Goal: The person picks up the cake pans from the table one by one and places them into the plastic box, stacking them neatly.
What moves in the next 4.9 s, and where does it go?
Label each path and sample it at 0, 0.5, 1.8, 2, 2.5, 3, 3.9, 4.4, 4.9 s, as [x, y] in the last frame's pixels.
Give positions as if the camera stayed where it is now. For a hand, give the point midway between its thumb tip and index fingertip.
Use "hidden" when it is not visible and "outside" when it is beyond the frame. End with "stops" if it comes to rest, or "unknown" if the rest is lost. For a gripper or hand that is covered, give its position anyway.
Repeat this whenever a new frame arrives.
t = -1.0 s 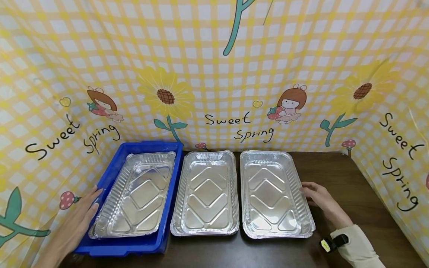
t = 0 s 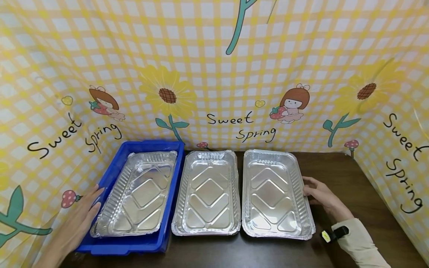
aluminum foil cake pan: [276, 194] [276, 193] [279, 191] [280, 190] [281, 187] [273, 184] [253, 182] [238, 180] [224, 177]
right hand: [294, 183] [294, 183] [298, 182] [300, 181] [301, 180] [292, 174] [272, 170] [259, 169] [247, 164]

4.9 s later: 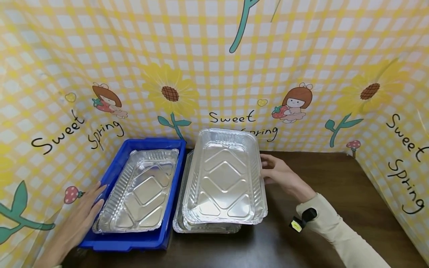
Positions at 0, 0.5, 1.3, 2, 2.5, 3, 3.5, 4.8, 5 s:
aluminum foil cake pan: [226, 176] [214, 173] [194, 170] [175, 172] [165, 178] [153, 180] [146, 181] [139, 185] [139, 186]
right hand: [249, 163] [239, 159] [224, 156] [206, 158] [194, 163] [183, 164] [176, 163] [163, 167] [162, 168]

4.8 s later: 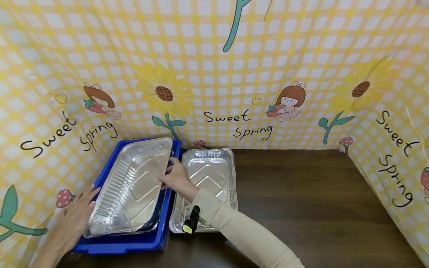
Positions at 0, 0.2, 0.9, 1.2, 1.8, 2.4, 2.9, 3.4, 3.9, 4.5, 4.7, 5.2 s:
right hand: [159, 167] [158, 169] [157, 171] [156, 173] [158, 171] [169, 167] [177, 168] [181, 168] [188, 169] [192, 170] [194, 171] [197, 172]

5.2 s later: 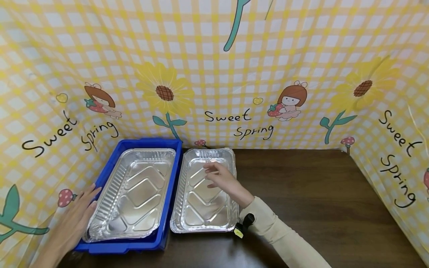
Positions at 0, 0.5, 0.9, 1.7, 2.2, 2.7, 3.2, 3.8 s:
right hand: [198, 172] [203, 172] [206, 174] [213, 176] [216, 177] [219, 177] [225, 175] [232, 176]

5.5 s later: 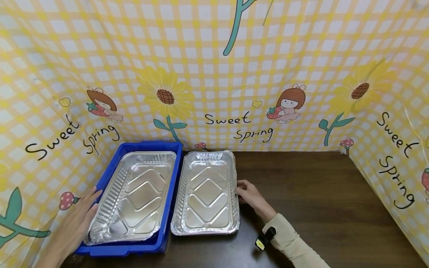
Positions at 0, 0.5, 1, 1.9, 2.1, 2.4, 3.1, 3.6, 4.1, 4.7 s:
aluminum foil cake pan: [207, 192] [207, 192] [207, 193] [207, 195] [207, 194] [208, 194] [213, 188] [210, 186] [209, 188] [203, 182]
right hand: [227, 186] [226, 186] [227, 186] [228, 185] [229, 185] [231, 183] [236, 178] [234, 176] [232, 176] [227, 171]

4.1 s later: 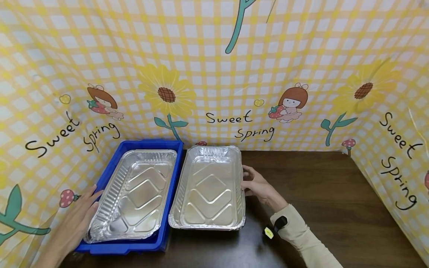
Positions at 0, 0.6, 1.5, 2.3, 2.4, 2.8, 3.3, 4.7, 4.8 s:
aluminum foil cake pan: [210, 187] [203, 181] [183, 178] [166, 176] [164, 175] [153, 178] [146, 182] [141, 182] [140, 182]
right hand: [233, 175] [228, 170] [210, 164] [193, 159] [190, 159] [181, 160] [172, 164] [167, 163] [166, 164]

